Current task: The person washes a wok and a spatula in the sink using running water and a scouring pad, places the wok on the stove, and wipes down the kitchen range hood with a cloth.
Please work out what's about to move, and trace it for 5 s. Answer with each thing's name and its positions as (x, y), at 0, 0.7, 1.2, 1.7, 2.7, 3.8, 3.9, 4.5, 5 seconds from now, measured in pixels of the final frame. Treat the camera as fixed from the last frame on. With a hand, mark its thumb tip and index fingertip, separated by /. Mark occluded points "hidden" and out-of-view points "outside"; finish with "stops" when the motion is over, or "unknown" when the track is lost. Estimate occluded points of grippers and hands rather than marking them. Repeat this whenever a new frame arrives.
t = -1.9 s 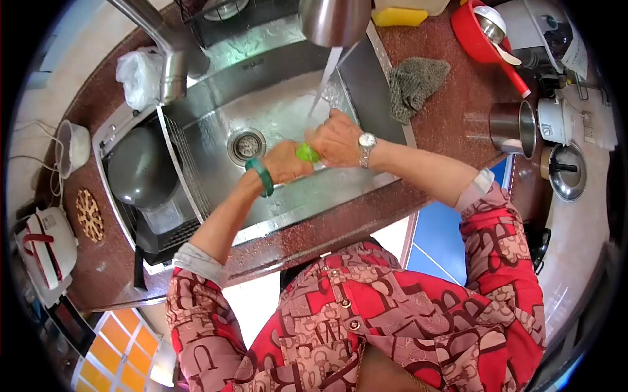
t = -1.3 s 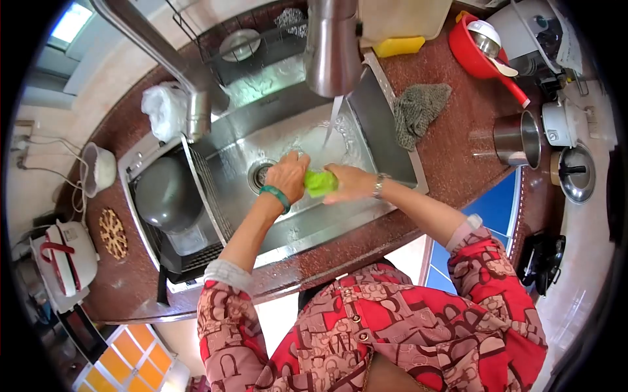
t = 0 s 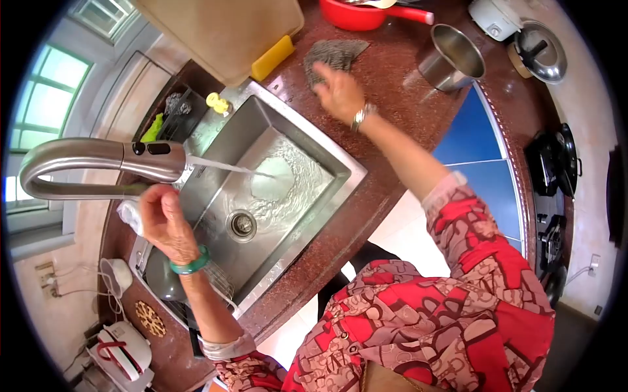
black wok: hidden (561, 155) (561, 155) (560, 156) (494, 190) (255, 204) (257, 204) (258, 203) (255, 213)
long metal spatula: hidden (557, 163) (557, 163) (563, 166) (512, 167) (254, 144) (257, 149) (270, 154) (295, 221)
left hand: (168, 190)/(168, 191) (237, 132)/(244, 150) (549, 134)/(552, 127) (536, 129)/(538, 125) (408, 279)/(412, 273) (214, 298)/(207, 297) (213, 298)/(207, 297) (213, 289)/(204, 288) (220, 282)/(206, 279)
right hand: (318, 88)/(317, 70) (460, 206)/(455, 207) (558, 176)/(564, 181) (582, 179)/(578, 180) (562, 152)/(554, 144) (253, 121)/(252, 118) (254, 126)/(252, 123) (261, 141)/(260, 142) (282, 237)/(271, 235)

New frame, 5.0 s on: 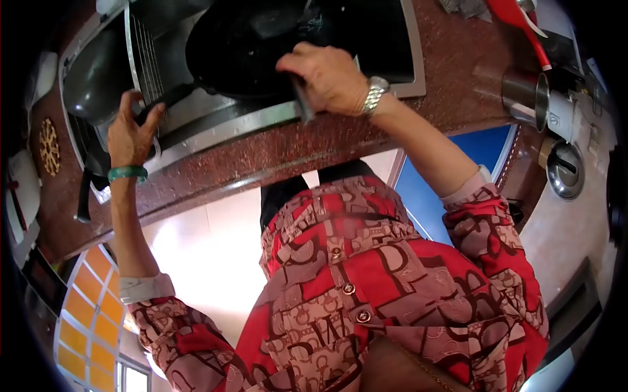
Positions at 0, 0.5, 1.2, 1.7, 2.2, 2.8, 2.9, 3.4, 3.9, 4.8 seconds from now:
black wok: (260, 44) (275, 34) (270, 36) (272, 39) (275, 43) stops
long metal spatula: (296, 83) (234, 64) stops
left hand: (160, 104)/(142, 94) (159, 104)/(137, 110) stops
right hand: (299, 84)/(286, 70) outside unknown

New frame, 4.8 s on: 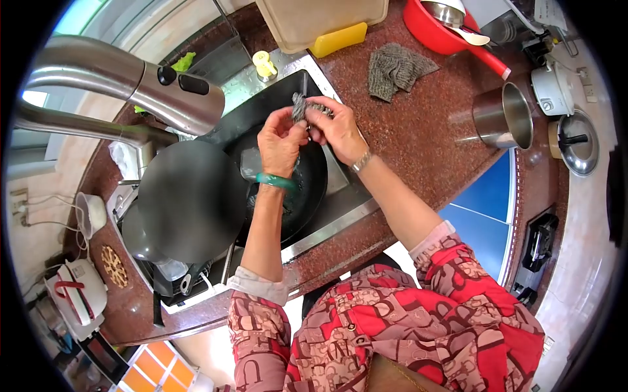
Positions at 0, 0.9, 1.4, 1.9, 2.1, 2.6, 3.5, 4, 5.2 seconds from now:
long metal spatula: (237, 235) (237, 235) (237, 235) (237, 235) (237, 235) (221, 218) (178, 252) (163, 261) (187, 252)
steel wool scouring pad: (306, 109) (279, 81) (279, 82) (282, 89) (269, 120) (277, 222) (277, 175) (280, 222) (261, 199)
left hand: (303, 121)/(297, 110) (264, 54)/(260, 54) (263, 54)/(261, 53) (258, 57)/(252, 60) (233, 112)/(232, 111) (236, 254)/(223, 237) (182, 264)/(180, 269) (171, 272)/(175, 278) (190, 272)/(193, 274)
right hand: (307, 114)/(305, 105) (285, 85)/(279, 75) (285, 86)/(281, 75) (289, 91)/(283, 81) (279, 118)/(267, 114) (280, 216)/(277, 215) (282, 177)/(283, 174) (283, 219)/(282, 217) (268, 198)/(264, 195)

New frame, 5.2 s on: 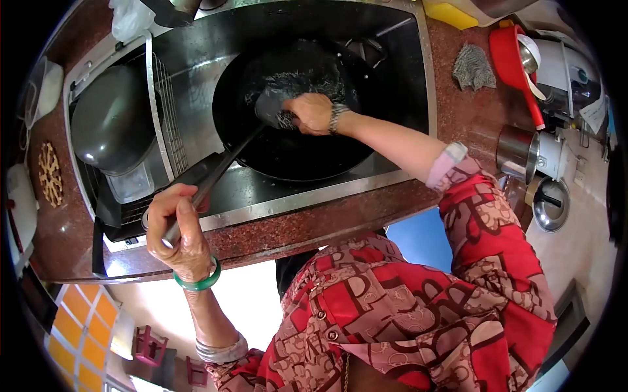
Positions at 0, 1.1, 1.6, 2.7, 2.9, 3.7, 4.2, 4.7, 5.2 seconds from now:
long metal spatula: (234, 156) (246, 157) (240, 154) (249, 151) (250, 156) (256, 158) (263, 151) (268, 160) (265, 161)
steel wool scouring pad: (286, 118) (289, 86) (284, 102) (277, 122) (249, 157) (299, 114) (314, 105) (304, 104) (301, 108)
left hand: (184, 198)/(188, 203) (205, 191)/(218, 188) (193, 185)/(209, 185) (211, 180)/(225, 180) (212, 179)/(227, 176) (213, 197)/(224, 201) (230, 188)/(239, 191) (237, 196)/(246, 200) (239, 190)/(249, 188)
right hand: (299, 120)/(290, 114) (293, 91)/(292, 85) (293, 106)/(292, 103) (288, 125)/(273, 124) (270, 155)/(260, 153) (307, 113)/(302, 110) (323, 106)/(322, 103) (309, 103)/(305, 103) (304, 109)/(295, 103)

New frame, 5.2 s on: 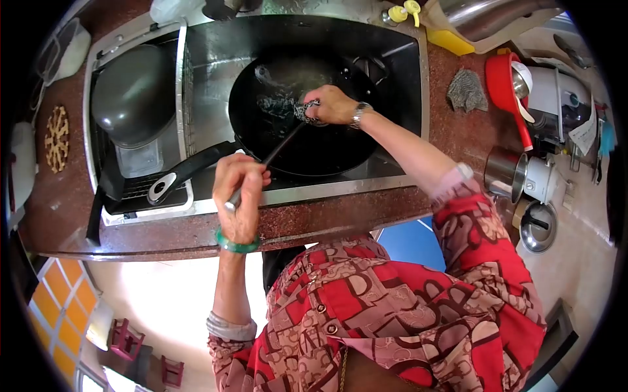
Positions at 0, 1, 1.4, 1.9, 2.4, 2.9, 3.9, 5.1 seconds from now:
long metal spatula: (279, 148) (344, 115) (329, 137) (299, 149) (282, 146) (274, 143) (272, 138) (265, 133)
steel wool scouring pad: (309, 113) (370, 96) (307, 116) (308, 90) (291, 109) (301, 107) (305, 105) (287, 103)
left hand: (253, 168)/(261, 170) (330, 103)/(311, 102) (301, 144)/(290, 159) (255, 204)/(249, 202) (229, 205)/(226, 205) (197, 186)/(207, 189) (202, 181)/(207, 188) (203, 179)/(207, 186)
right hand: (311, 114)/(304, 108) (371, 99)/(363, 83) (317, 123)/(302, 115) (320, 93)/(314, 93) (303, 107)/(289, 106) (306, 108)/(296, 103) (307, 107)/(299, 101) (293, 103)/(285, 96)

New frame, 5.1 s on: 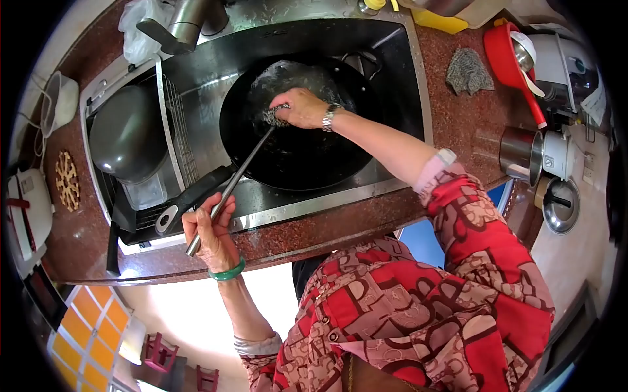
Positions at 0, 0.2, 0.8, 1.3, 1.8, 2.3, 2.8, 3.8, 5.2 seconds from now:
long metal spatula: (252, 156) (252, 156) (254, 162) (256, 159) (259, 158) (256, 156) (278, 176) (287, 93) (398, 56)
steel wool scouring pad: (277, 116) (303, 117) (284, 113) (283, 119) (284, 111) (323, 130) hidden hidden hidden
left hand: (198, 210)/(205, 215) (196, 212)/(204, 217) (200, 218)/(207, 222) (197, 217)/(203, 223) (201, 215)/(206, 222) (185, 232)/(194, 234) (179, 255)/(190, 253) (261, 61)/(253, 52) (368, 15)/(356, 14)
right hand: (282, 115)/(274, 109) (306, 119)/(300, 115) (293, 112)/(285, 109) (294, 117)/(284, 114) (292, 110)/(283, 106) (336, 130)/(327, 125) (342, 102)/(343, 104) (143, 29)/(148, 23) (431, 19)/(420, 30)

